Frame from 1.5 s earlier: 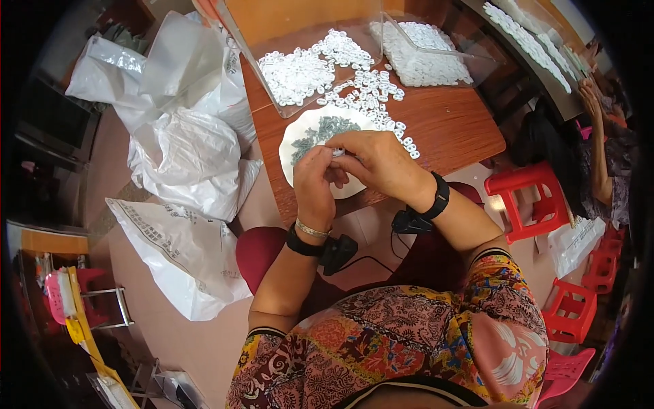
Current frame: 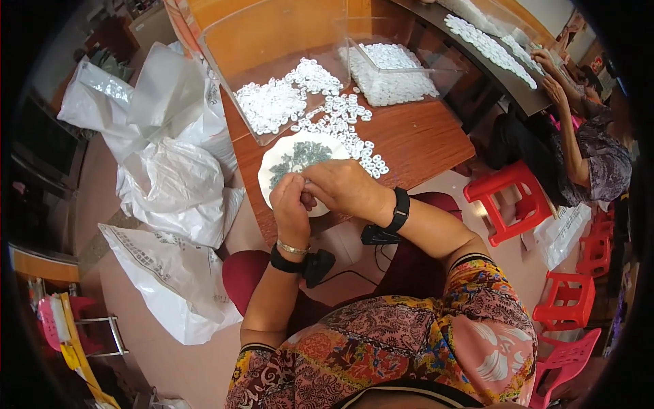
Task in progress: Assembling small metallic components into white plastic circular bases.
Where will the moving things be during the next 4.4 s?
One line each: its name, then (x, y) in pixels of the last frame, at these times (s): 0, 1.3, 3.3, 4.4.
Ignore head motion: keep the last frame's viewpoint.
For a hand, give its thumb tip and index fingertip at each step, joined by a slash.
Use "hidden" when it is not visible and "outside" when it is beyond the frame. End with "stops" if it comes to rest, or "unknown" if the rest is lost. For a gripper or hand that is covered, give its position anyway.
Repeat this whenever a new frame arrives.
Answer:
white plastic base: hidden hidden (304, 178) (282, 167)
left hand: (296, 176)/(308, 189) (288, 175)/(302, 186) (292, 173)/(307, 182) (280, 170)/(289, 176)
right hand: (308, 187)/(310, 180) (356, 103)/(355, 99) (312, 178)/(305, 175) (321, 183)/(317, 177)

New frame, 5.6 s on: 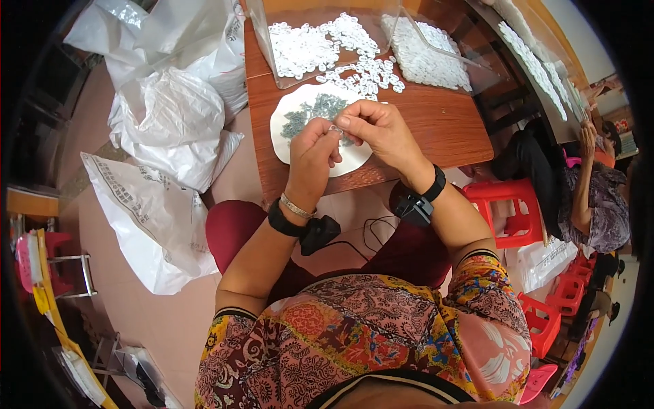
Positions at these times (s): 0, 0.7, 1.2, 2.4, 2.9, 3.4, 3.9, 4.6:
white plastic base: (333, 128) (336, 129) (338, 130) (335, 131) (335, 133) (334, 133) (333, 132) (312, 120)
right hand: (341, 121)/(340, 128) (344, 122)/(345, 131) (343, 122)/(346, 131) (342, 126)/(345, 134) (340, 128)/(345, 134) (344, 122)/(342, 127) (342, 130)/(347, 135) (395, 94)/(395, 94)

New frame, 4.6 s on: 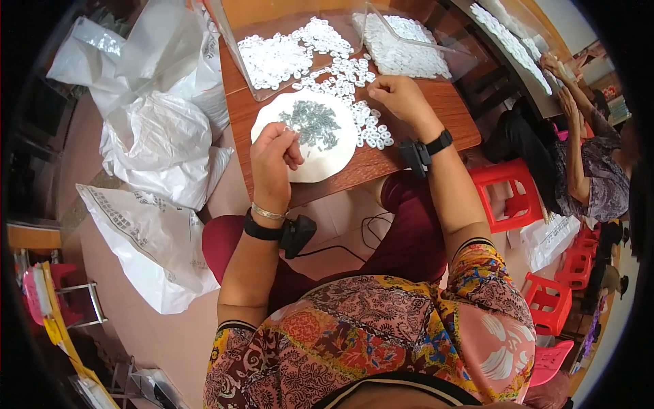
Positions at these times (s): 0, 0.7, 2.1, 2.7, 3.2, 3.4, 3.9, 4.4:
white plastic base: (289, 129) (297, 131) (293, 131) (308, 134) (308, 130) (310, 130) stops
white plastic cap with hole: hidden hidden hidden (341, 107) (324, 116) (319, 114) (317, 120) (317, 122)
left hand: (289, 131)/(296, 139) (293, 132)/(299, 141) (289, 133)/(298, 138) (305, 134)/(313, 140) (304, 130)/(314, 136) (308, 133)/(314, 139) (311, 135)/(314, 143) (310, 137)/(315, 145)
right hand: (372, 91)/(372, 91) (360, 98)/(361, 96) (363, 117)/(362, 110) (346, 116)/(346, 106) (330, 121)/(325, 110) (327, 119)/(320, 108) (324, 125)/(317, 114) (324, 126)/(317, 116)

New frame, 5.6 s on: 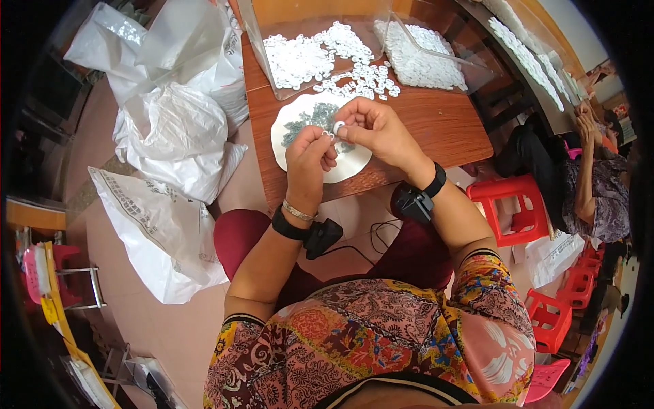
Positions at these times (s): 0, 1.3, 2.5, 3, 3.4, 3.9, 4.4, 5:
white plastic base: (328, 135) (329, 136) (326, 135) (331, 142) (330, 144) (430, 7) hidden hidden
white plastic cap with hole: (339, 127) (334, 124) (331, 134) (332, 138) (330, 143) (430, 7) hidden hidden
left hand: (326, 136)/(331, 143) (326, 138)/(330, 147) (323, 135)/(332, 149) (316, 134)/(329, 146) (318, 138)/(330, 151) (303, 128)/(318, 127) (301, 129)/(315, 129) (299, 128)/(313, 129)
right hand: (340, 129)/(335, 121) (341, 126)/(335, 118) (334, 149)/(331, 133) (333, 148)/(329, 132) (330, 147)/(327, 138) (421, 16)/(426, 2) (388, 95)/(389, 94) (383, 97)/(386, 94)

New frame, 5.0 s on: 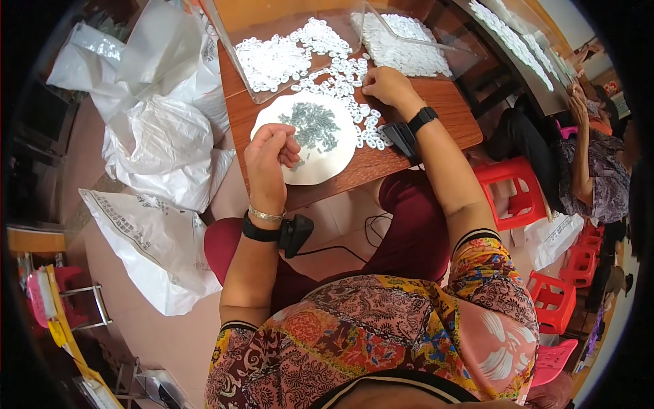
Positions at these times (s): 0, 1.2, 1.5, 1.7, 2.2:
white plastic base: hidden (286, 128) (278, 128) (273, 128) (307, 132)
left hand: (278, 132)/(292, 131) (277, 125)/(285, 135) (270, 128)/(277, 135) (268, 129)/(275, 135) (304, 133)/(309, 140)
right hand: (366, 90)/(368, 87) (308, 135)/(304, 132) (313, 155)/(313, 153) (311, 156)/(311, 153) (315, 122)/(315, 122)

